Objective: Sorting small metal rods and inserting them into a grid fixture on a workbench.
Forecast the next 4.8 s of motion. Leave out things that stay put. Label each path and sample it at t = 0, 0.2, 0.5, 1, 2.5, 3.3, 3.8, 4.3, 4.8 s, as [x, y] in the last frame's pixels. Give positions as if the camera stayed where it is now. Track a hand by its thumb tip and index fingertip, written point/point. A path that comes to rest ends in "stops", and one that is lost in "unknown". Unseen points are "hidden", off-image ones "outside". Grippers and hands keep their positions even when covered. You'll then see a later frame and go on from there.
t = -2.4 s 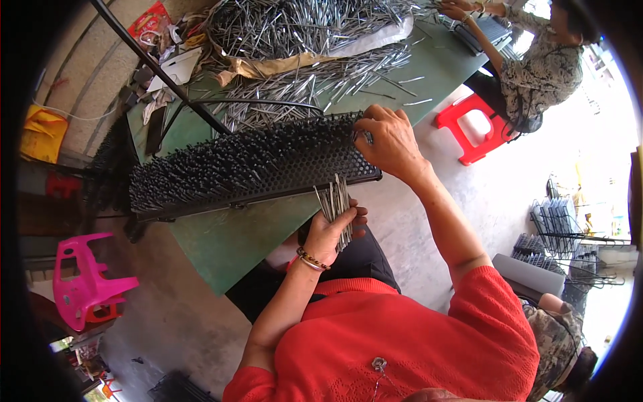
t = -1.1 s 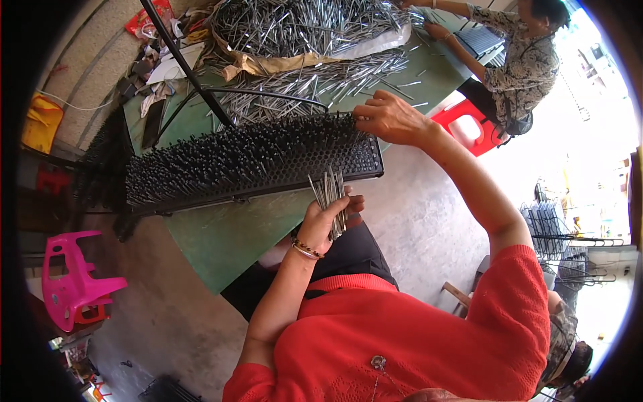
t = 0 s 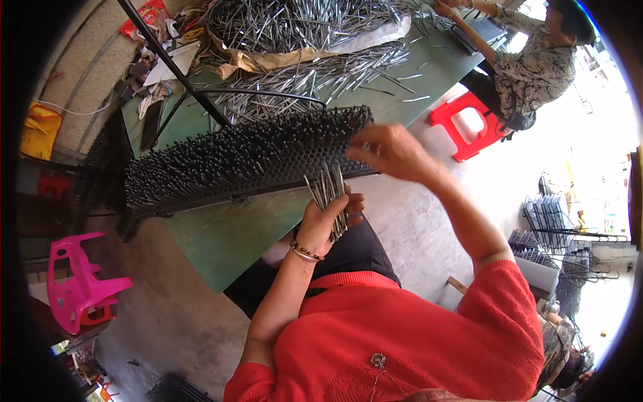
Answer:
bundle of thin metal rods: [331, 197] [337, 199] [339, 196] [338, 197] [316, 198] [324, 203] stops
small pinch of metal rods: hidden hidden [373, 152] [372, 124] hidden hidden hidden hidden hidden
small pinch of metal rods: hidden hidden hidden hidden [333, 179] [345, 127] [342, 130] [337, 133] hidden
left hand: [344, 198]/[350, 191] [351, 202]/[358, 193] [352, 198]/[357, 192] [350, 199]/[354, 193] [328, 197]/[337, 191] [334, 200]/[339, 198] unknown
right hand: [354, 153]/[358, 151] [349, 176]/[351, 175] [381, 139]/[379, 135] [381, 121]/[383, 112] [334, 162]/[335, 162] [354, 128]/[352, 117] [351, 132]/[348, 121] [344, 140]/[340, 126] [346, 133]/[346, 122]

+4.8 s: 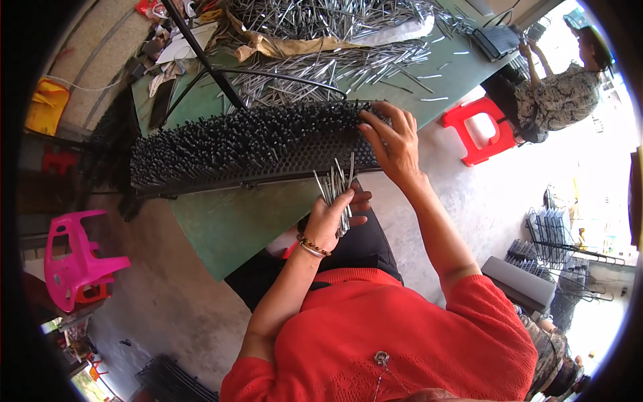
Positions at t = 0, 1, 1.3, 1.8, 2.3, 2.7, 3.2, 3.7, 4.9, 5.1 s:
bundle of thin metal rods: [338, 194] [318, 199] [321, 200] [323, 200] [322, 199] [322, 199] [323, 199] [324, 200] [334, 201] [336, 200]
small pinch of metal rods: hidden hidden hidden hidden [339, 169] [339, 123] [336, 123] [340, 123] hidden hidden
left hand: [350, 192]/[357, 188] [330, 194]/[338, 191] [331, 195]/[340, 192] [333, 195]/[342, 191] [332, 189]/[342, 182] [335, 191]/[343, 186] [335, 193]/[343, 187] [337, 194]/[344, 189] [349, 195]/[360, 191] [352, 195]/[361, 190]
right hand: [367, 127]/[367, 115] [324, 121]/[326, 108] [319, 127]/[321, 114] [318, 137]/[314, 124] [341, 150]/[341, 149] [350, 114]/[351, 107] [346, 121]/[342, 112] [349, 122]/[347, 113] [338, 178]/[340, 173] [345, 171]/[346, 169]

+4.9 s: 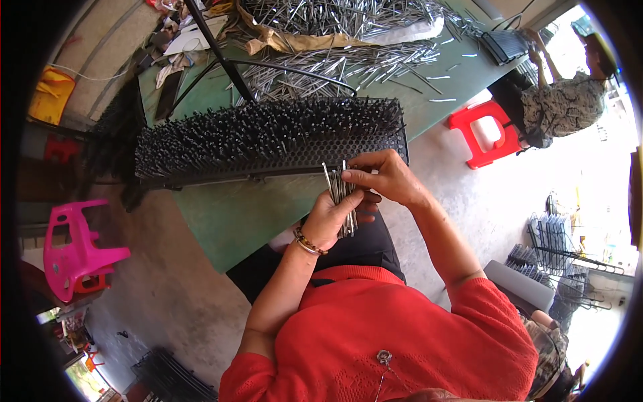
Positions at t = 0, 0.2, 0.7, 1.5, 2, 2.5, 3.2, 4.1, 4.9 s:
bundle of thin metal rods: [342, 197] [343, 196] [341, 197] [345, 199] [359, 196] [353, 190] stops
small pinch of metal rods: hidden [356, 178] [366, 121] hidden hidden hidden hidden hidden hidden
small pinch of metal rods: hidden hidden hidden hidden [374, 178] [384, 156] [387, 122] [379, 123] [369, 121]
left hand: [357, 192]/[367, 188] [359, 192]/[368, 187] [356, 191]/[366, 189] [362, 197]/[370, 194] [376, 194]/[385, 192] [371, 181]/[380, 182] [369, 186]/[378, 188] [372, 191]/[381, 192] [368, 187]/[377, 187]
right hand: [347, 173]/[348, 169] [354, 167]/[354, 165] [379, 112]/[378, 106] [376, 131]/[370, 114] [374, 170]/[373, 178] [396, 132]/[392, 138] [392, 123]/[393, 114] [385, 132]/[385, 115] [386, 138]/[376, 118]

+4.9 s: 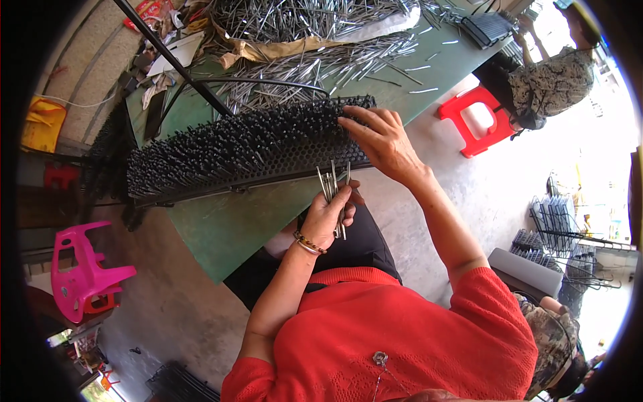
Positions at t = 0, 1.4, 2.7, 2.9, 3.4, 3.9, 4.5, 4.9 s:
bundle of thin metal rods: [334, 196] [336, 200] [344, 204] [343, 203] [349, 201] [347, 202] [345, 202] [345, 196]
small pinch of metal rods: hidden hidden hidden hidden hidden [372, 154] [355, 112] [350, 122]
left hand: [347, 187]/[359, 187] [347, 195]/[358, 190] [353, 204]/[367, 197] [352, 203]/[365, 196] [357, 198]/[370, 193] [355, 193]/[369, 193] [355, 198]/[369, 201] [353, 190]/[369, 194]
right hand: [360, 136]/[347, 118] [369, 117]/[372, 104] [371, 120]/[368, 110] [369, 122]/[365, 112] [373, 127]/[370, 115] [384, 130]/[378, 131] [362, 117]/[359, 107] [360, 131]/[354, 118]

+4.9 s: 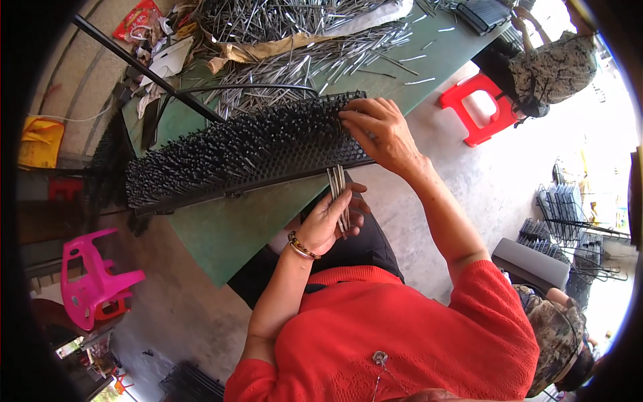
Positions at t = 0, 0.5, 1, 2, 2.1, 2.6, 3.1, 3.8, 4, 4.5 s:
small pinch of metal rods: hidden hidden hidden hidden hidden [370, 157] [372, 112] [376, 118] [376, 116] [365, 124]
right hand: [350, 129]/[343, 116] [353, 177]/[356, 182] [385, 106]/[387, 96] [360, 148]/[359, 136] [352, 169]/[351, 164] [376, 138]/[373, 134] [379, 115]/[379, 103] [384, 118]/[380, 112] [380, 117]/[377, 110] [371, 126]/[369, 111]

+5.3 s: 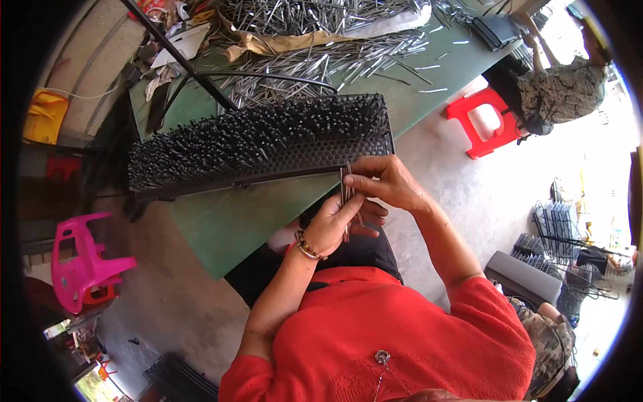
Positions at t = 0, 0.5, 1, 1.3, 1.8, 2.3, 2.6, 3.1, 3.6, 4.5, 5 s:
bundle of thin metal rods: [347, 199] [294, 190] [286, 216] [291, 209] [308, 185] [317, 126] [312, 131] [305, 136] [310, 126] [299, 135] hidden
left hand: [357, 192]/[375, 196] [304, 191]/[321, 190] [286, 213]/[297, 206] [288, 204]/[304, 196] [304, 205]/[318, 199] [317, 211]/[326, 200] [315, 211]/[324, 201] [316, 211]/[325, 202] [315, 212]/[323, 203] [308, 211]/[316, 202] [301, 207]/[309, 197]
right hand: [351, 177]/[351, 176] [325, 142]/[325, 125] [302, 132]/[300, 113] [298, 142]/[292, 127] [310, 172]/[311, 169] [317, 130]/[319, 117] [315, 134]/[315, 121] [307, 141]/[304, 128] [313, 135]/[313, 117] [305, 140]/[302, 126] [314, 132]/[310, 105]

